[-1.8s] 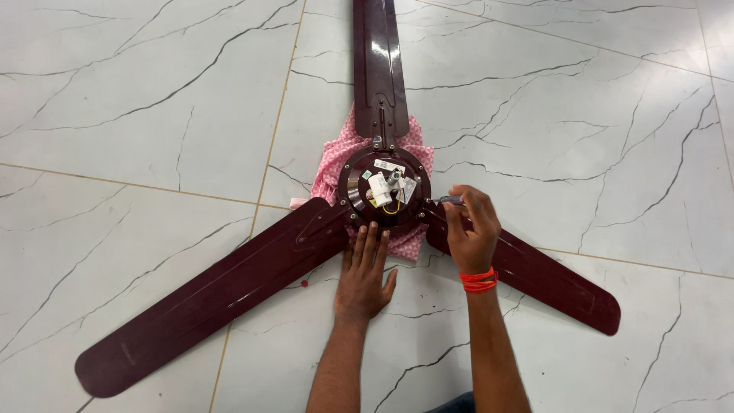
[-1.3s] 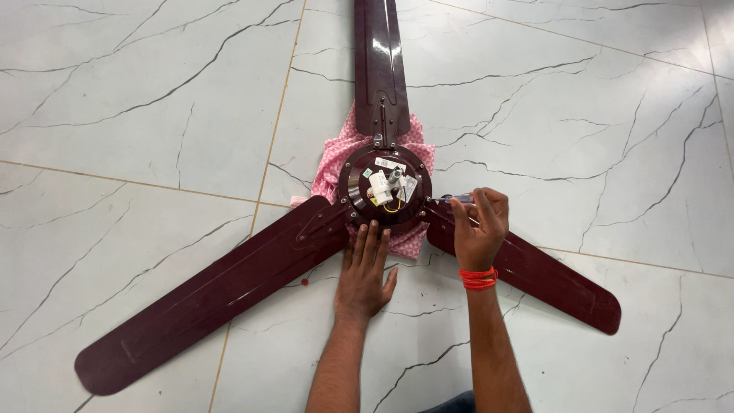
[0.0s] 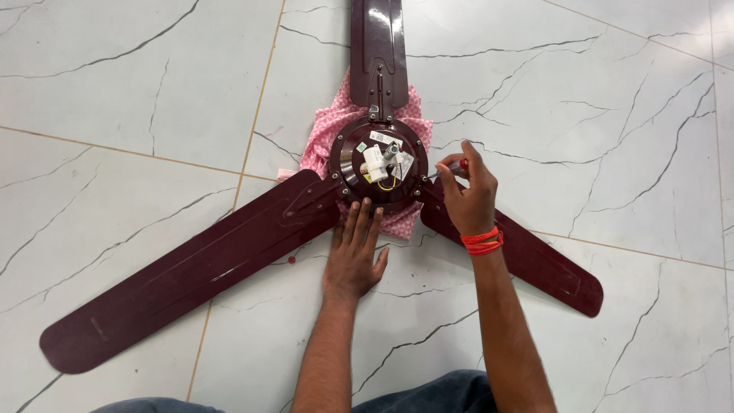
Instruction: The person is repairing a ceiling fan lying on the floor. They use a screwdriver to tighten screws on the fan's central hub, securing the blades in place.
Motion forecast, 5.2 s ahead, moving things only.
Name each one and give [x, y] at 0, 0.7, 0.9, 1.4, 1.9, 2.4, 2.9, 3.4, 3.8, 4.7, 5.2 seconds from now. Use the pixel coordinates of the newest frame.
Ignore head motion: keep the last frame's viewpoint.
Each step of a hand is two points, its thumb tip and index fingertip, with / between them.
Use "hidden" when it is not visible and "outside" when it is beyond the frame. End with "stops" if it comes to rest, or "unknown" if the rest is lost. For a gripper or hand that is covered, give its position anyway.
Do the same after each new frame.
clear screwdriver with red cap: [452, 169] [452, 170] [452, 169] [456, 169] [461, 166] [461, 167] [436, 102] [419, 96] [418, 98] [413, 111] hidden
right hand: [439, 164]/[459, 139] [445, 169]/[464, 145] [451, 170]/[468, 140] [454, 171]/[467, 147] [446, 164]/[469, 139] [447, 166]/[469, 142] [427, 107]/[454, 77] [413, 99]/[429, 67] [410, 89]/[421, 81] [415, 121]/[426, 119] [417, 123]/[423, 124]

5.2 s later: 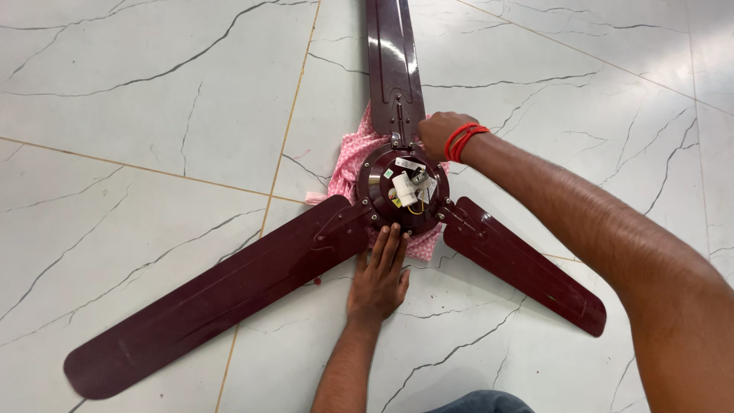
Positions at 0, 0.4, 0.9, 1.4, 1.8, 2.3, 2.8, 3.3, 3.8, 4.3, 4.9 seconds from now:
clear screwdriver with red cap: hidden hidden hidden hidden hidden [440, 158] [435, 166] [439, 154] [416, 151] [412, 151] [404, 146]
left hand: [407, 272]/[404, 233] [408, 270]/[404, 232] [409, 270]/[404, 232] [408, 269]/[404, 231] [410, 273]/[408, 235] [399, 272]/[398, 244] [379, 165]/[376, 154] [381, 168]/[335, 123] [384, 168]/[328, 133] stops
right hand: [429, 145]/[434, 146] [423, 140]/[434, 138] [426, 138]/[434, 139] [435, 143]/[448, 145] [429, 149]/[432, 153] [435, 159]/[439, 165] [426, 167]/[428, 161] [440, 157]/[442, 163] [425, 151]/[423, 158] [429, 150]/[436, 158] [419, 147]/[431, 149]

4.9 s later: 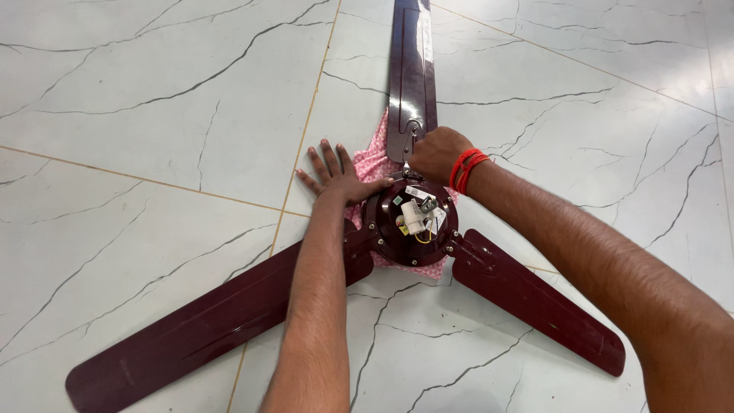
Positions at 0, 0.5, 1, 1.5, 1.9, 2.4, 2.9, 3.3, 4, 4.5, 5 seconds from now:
clear screwdriver with red cap: [411, 163] [414, 159] [420, 163] [441, 148] [459, 159] [454, 157] [449, 163] [443, 166] [433, 164] stops
right hand: [426, 165]/[438, 167] [411, 161]/[422, 160] [422, 165]/[422, 161] [434, 154]/[439, 146] [463, 152]/[473, 141] [447, 152]/[461, 146] [449, 147]/[457, 159] [439, 163]/[460, 171] [438, 167]/[453, 168] [440, 166]/[450, 163] [444, 171]/[450, 169]

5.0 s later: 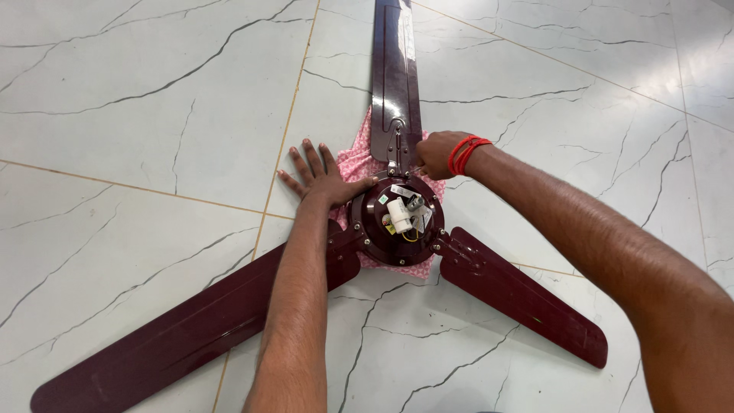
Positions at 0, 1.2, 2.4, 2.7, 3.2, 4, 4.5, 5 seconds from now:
clear screwdriver with red cap: [419, 168] [422, 169] [412, 163] [411, 166] [414, 161] [429, 156] [327, 92] [290, 48]
right hand: [427, 170]/[433, 169] [420, 172]/[451, 174] [422, 162]/[428, 159] [425, 162]/[436, 164] [428, 160]/[424, 160] [426, 157]/[441, 137] [421, 138]/[422, 141] [318, 83]/[312, 79]

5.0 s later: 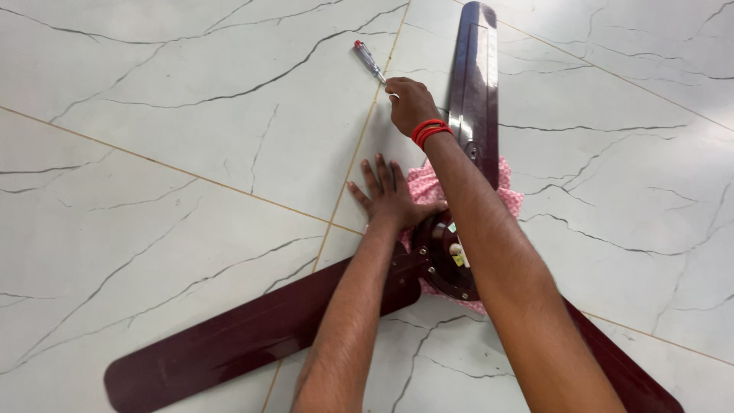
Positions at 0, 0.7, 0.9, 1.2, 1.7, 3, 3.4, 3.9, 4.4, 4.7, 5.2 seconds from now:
clear screwdriver with red cap: [369, 62] [394, 112] [448, 119] [473, 198] [499, 157] [497, 164] [497, 177] [503, 182] [502, 182] [512, 186] [507, 184]
left hand: [448, 210]/[390, 162] [442, 208]/[383, 159] [434, 208]/[384, 162] [452, 223]/[443, 197] [503, 194]/[497, 183] [496, 184]/[494, 163] [490, 185]/[532, 144] [518, 176]/[530, 157] [526, 179]/[538, 157] [528, 175]/[542, 164] [538, 178]/[547, 162]
right hand: [393, 98]/[387, 93] [413, 133]/[413, 132] [456, 165]/[457, 165] [479, 232]/[479, 227] [474, 290]/[511, 276] [443, 305]/[449, 307] [440, 306]/[447, 307] [440, 303]/[448, 305] stops

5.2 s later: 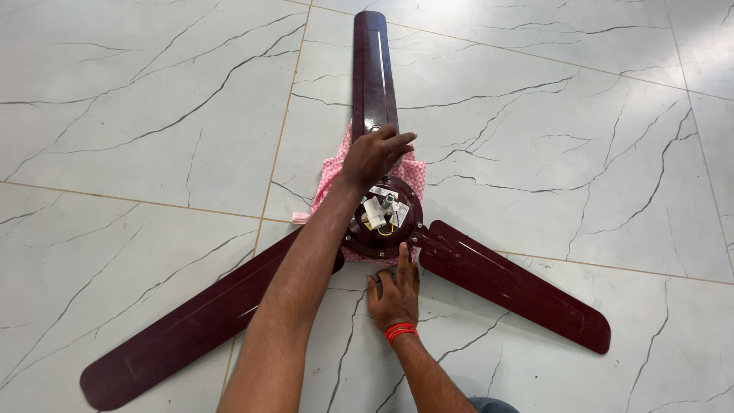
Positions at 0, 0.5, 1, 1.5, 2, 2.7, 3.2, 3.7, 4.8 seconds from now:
clear screwdriver with red cap: [389, 161] [388, 159] [388, 159] [391, 161] [389, 159] [388, 161] [376, 153] [373, 155] [385, 151]
left hand: [412, 151]/[415, 136] [409, 149]/[414, 141] [411, 156]/[408, 138] [412, 159]/[411, 144] [395, 148]/[413, 127] [404, 158]/[413, 132] [381, 148]/[393, 120] [378, 148]/[380, 132] [396, 149]/[396, 134]

